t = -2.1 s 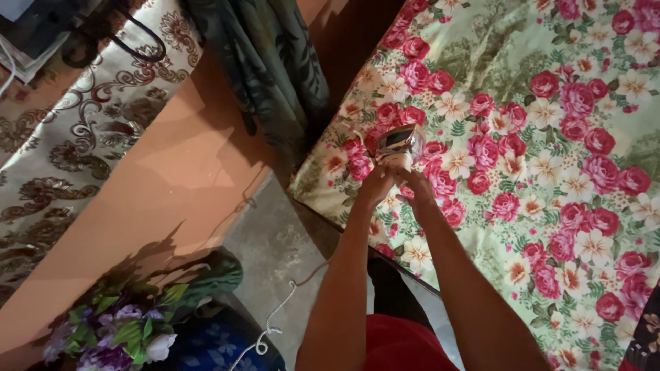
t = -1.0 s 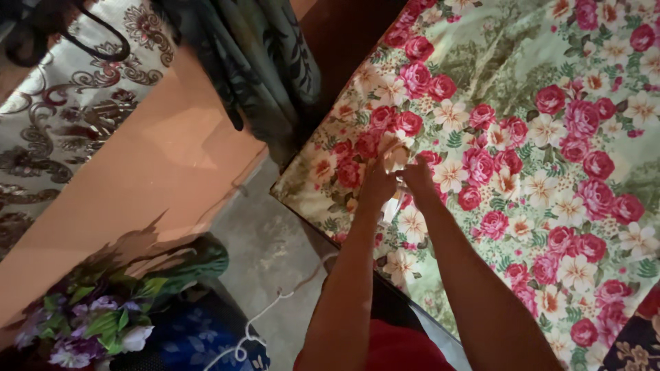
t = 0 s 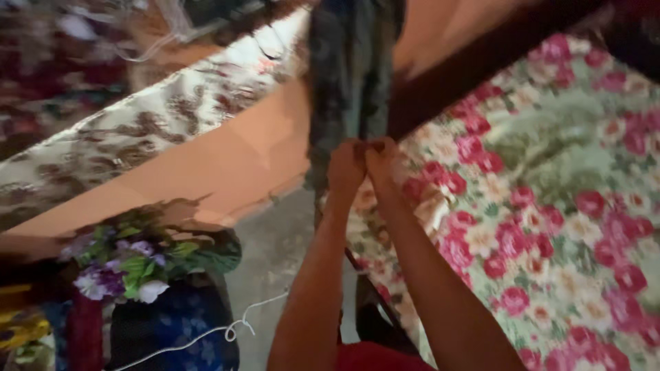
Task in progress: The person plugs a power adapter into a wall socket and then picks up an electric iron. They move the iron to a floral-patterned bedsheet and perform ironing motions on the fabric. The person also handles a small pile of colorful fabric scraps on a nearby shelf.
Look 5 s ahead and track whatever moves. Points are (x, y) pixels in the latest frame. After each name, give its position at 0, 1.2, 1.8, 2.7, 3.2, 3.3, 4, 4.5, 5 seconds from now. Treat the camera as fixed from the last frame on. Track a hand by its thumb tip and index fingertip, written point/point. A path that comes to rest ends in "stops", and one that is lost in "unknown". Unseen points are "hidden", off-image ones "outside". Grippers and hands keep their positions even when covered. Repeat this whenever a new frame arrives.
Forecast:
bundled white cable with black plug: hidden outside (152, 3) outside outside stops
loose white charger cable: hidden (197, 25) (178, 39) (65, 43) (99, 85) (101, 85) (93, 83) (104, 93) (145, 79)
maroon and pale pink ruffled fabric bunch: hidden (109, 78) (98, 73) (78, 68) (92, 75) (94, 77) (97, 75) (102, 83) (101, 63)
left hand: (363, 147)/(362, 148) (138, 71)/(94, 48) (167, 42)/(157, 22) (148, 26)/(109, 6) (126, 61)/(101, 39) (126, 65)/(100, 40) (145, 37)/(144, 22) (135, 62)/(107, 52) (189, 14)/(170, 26)
right hand: (370, 145)/(371, 140) (149, 61)/(130, 47) (170, 39)/(166, 17) (162, 36)/(178, 11) (169, 35)/(175, 25) (158, 33)/(163, 28) (149, 32)/(165, 29) outside outside

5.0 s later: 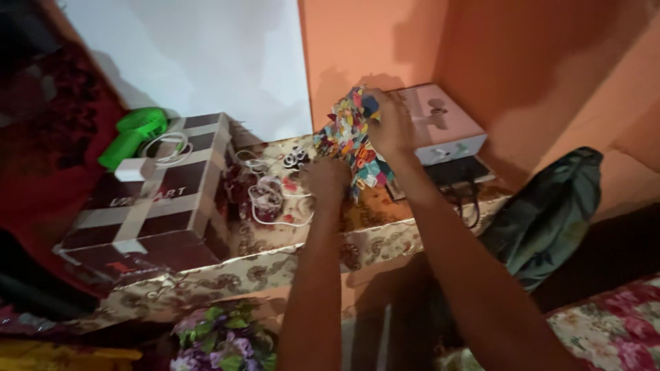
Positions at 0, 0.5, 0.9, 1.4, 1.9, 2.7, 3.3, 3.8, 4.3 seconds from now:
multicolored fabric scrap mat: (353, 139) (398, 149) (413, 127) (423, 119) (414, 135) stops
bundled white cable with black plug: (296, 159) (296, 159) (296, 159) (296, 159) (282, 164) (240, 152) stops
loose white charger cable: (276, 204) (276, 204) (276, 204) (276, 204) (275, 214) (252, 225) (242, 234) (235, 203) (235, 203)
maroon and pale pink ruffled fabric bunch: (256, 194) (256, 194) (256, 194) (256, 194) (266, 201) (253, 208) (251, 202) (231, 171) (231, 171)
left hand: (338, 162)/(316, 163) (376, 162)/(335, 164) (368, 130)/(345, 109) (382, 135)/(367, 120) (319, 179)/(309, 157) (306, 195)/(312, 173) (279, 207)/(281, 193) (373, 242)/(381, 227) (502, 364)/(503, 351)
right hand: (371, 122)/(367, 92) (418, 135)/(424, 104) (445, 108)/(447, 99) (426, 127)/(428, 110) (333, 169)/(326, 149) (323, 175)/(329, 160) (329, 182)/(327, 169) (398, 237)/(390, 226) (522, 352)/(520, 343)

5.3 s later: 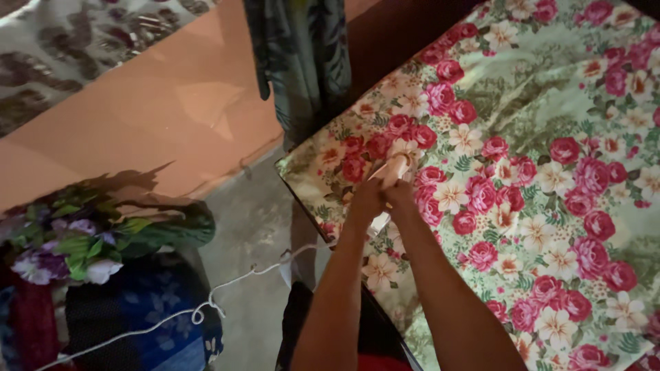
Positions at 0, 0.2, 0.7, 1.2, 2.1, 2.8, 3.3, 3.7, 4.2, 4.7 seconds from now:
electric iron with cream handle: (390, 185) (372, 186) (246, 193) outside outside outside outside outside outside outside
left hand: (385, 191)/(383, 180) (371, 191)/(367, 180) (275, 179)/(267, 165) (63, 134)/(17, 110) outside outside outside outside outside outside
right hand: (381, 186)/(382, 180) (368, 187)/(367, 179) (269, 166)/(275, 165) (95, 116)/(79, 99) outside outside outside outside outside outside

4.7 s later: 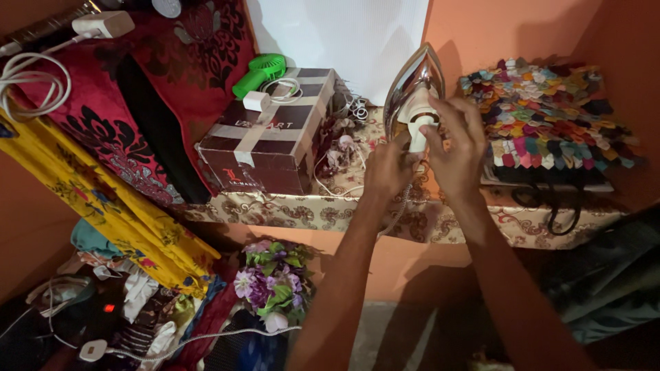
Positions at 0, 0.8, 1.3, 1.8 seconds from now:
electric iron with cream handle: (416, 101) (419, 113) (414, 116) (393, 120)
left hand: (420, 155)/(411, 140) (421, 150)/(402, 153) (416, 147)/(404, 147) (355, 197)/(359, 189)
right hand: (421, 125)/(432, 98) (442, 120)/(440, 107) (441, 123)/(439, 113) (379, 183)/(376, 177)

